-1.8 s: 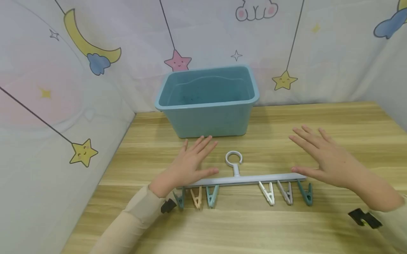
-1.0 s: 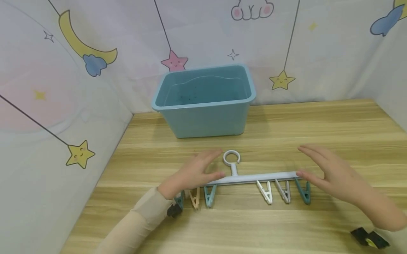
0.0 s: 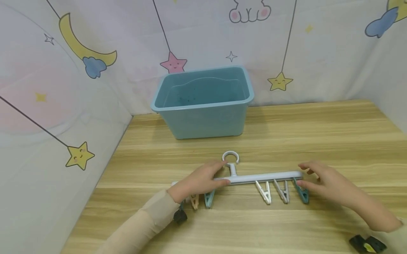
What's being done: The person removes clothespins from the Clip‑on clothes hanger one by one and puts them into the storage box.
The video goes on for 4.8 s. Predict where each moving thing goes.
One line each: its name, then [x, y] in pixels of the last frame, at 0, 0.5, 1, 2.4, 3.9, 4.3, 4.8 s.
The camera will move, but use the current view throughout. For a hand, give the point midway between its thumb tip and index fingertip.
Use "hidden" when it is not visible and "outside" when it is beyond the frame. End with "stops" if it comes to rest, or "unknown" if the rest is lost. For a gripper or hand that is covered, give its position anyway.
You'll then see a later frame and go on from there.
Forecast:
white clip-on clothes hanger: [234, 180] [234, 180] [234, 179] [233, 176] [220, 157] [214, 152] [210, 147]
dark teal clothespin: [303, 193] [302, 193] [303, 193] [305, 188] [301, 171] [294, 165] [288, 158]
gray clothespin: [283, 193] [283, 193] [283, 193] [280, 188] [270, 168] [265, 161] [261, 154]
white clothespin: [265, 193] [265, 193] [265, 193] [262, 189] [249, 170] [244, 163] [241, 157]
left hand: [225, 170] [225, 176] [226, 181] [225, 177] [211, 160] [207, 154] [203, 150]
right hand: [292, 172] [291, 176] [293, 180] [293, 182] [291, 165] [284, 157] [279, 152]

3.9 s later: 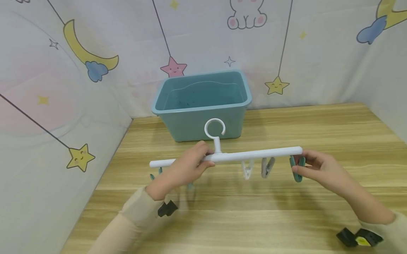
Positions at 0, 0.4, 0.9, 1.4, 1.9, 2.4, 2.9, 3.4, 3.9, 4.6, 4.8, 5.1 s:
white clip-on clothes hanger: [219, 157] [213, 152] [209, 147] [206, 144] [206, 140] [214, 139] [212, 138] [213, 137] [214, 138] [219, 141] stops
dark teal clothespin: [297, 170] [291, 164] [284, 157] [280, 152] [282, 149] [293, 146] [297, 143] [300, 136] [301, 135] [304, 132] stops
gray clothespin: [267, 167] [262, 160] [259, 154] [255, 149] [255, 146] [264, 145] [265, 142] [263, 140] [264, 139] [269, 138] stops
white clothespin: [247, 170] [243, 163] [239, 157] [236, 152] [236, 149] [244, 148] [245, 146] [243, 144] [244, 143] [249, 143] stops
left hand: [210, 160] [206, 155] [203, 151] [199, 148] [198, 145] [205, 144] [205, 143] [205, 141] [206, 142] [211, 146] stops
right hand: [288, 165] [281, 157] [276, 152] [271, 147] [272, 144] [281, 142] [283, 138] [283, 133] [285, 128] [293, 124] [294, 124] [290, 125]

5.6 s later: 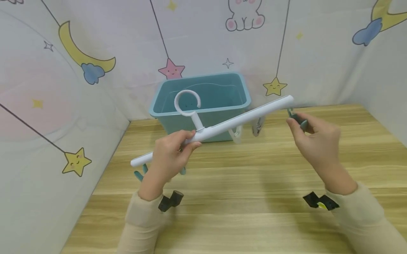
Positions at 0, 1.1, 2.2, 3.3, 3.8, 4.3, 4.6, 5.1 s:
white clip-on clothes hanger: [202, 135] [189, 137] stops
dark teal clothespin: [300, 121] [250, 85] [236, 95] hidden hidden hidden hidden hidden
gray clothespin: [258, 127] [245, 132] [247, 137] [247, 138] [247, 138] [246, 136] stops
white clothespin: [236, 134] [223, 139] [225, 143] [226, 144] [225, 144] [225, 142] stops
left hand: [195, 142] [181, 143] stops
right hand: [284, 118] [238, 86] [225, 95] [225, 103] [230, 99] [240, 103] [247, 109] [252, 119]

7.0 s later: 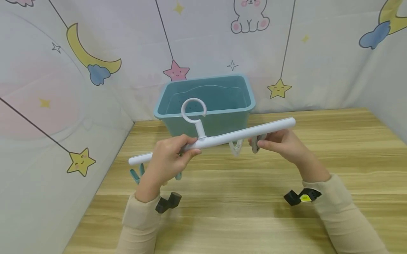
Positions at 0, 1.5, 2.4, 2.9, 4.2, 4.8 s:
white clip-on clothes hanger: [203, 143] [205, 142] [204, 141] [205, 140] [202, 137] [189, 132]
gray clothespin: [257, 143] [261, 145] [261, 142] [265, 139] [267, 131] [261, 122]
white clothespin: [236, 148] [237, 147] [236, 143] [237, 142] [235, 137] [222, 128]
left hand: [196, 148] [198, 147] [197, 146] [198, 145] [195, 142] [184, 136]
right hand: [250, 140] [249, 140] [249, 139] [251, 137] [253, 129] [248, 122]

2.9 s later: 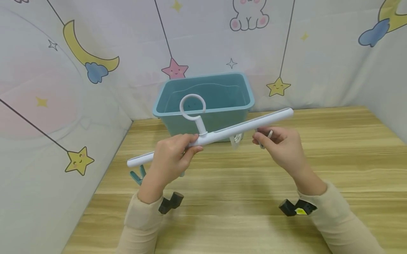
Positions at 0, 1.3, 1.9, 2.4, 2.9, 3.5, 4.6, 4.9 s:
white clip-on clothes hanger: [204, 139] [201, 136] [188, 130] [187, 131] [189, 132] stops
gray clothespin: [265, 138] [266, 129] [261, 121] [255, 96] [252, 88] [243, 90] [241, 96] [233, 101]
white clothespin: [236, 140] [234, 136] [221, 127] [220, 128] [222, 130] stops
left hand: [197, 144] [195, 140] [183, 135] [182, 136] [183, 137] stops
right hand: [250, 135] [252, 127] [248, 121] [247, 98] [238, 88] [232, 92] [232, 97] [231, 98]

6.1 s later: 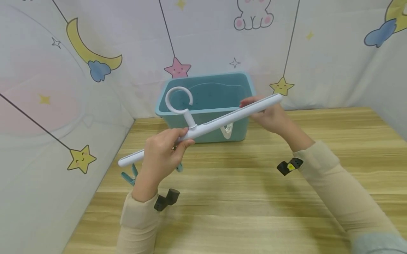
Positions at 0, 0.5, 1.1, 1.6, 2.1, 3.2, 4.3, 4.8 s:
white clip-on clothes hanger: [194, 132] [195, 132] [199, 134] [205, 136] [208, 139] stops
white clothespin: [227, 131] [228, 132] [232, 134] [237, 138] [241, 142] [242, 147] [244, 143] [247, 140]
left hand: [188, 137] [189, 138] [193, 139] [197, 141] [201, 143] stops
right hand: [238, 110] [238, 117] [235, 128] [236, 132] [234, 136] [231, 145] [231, 141] [234, 139]

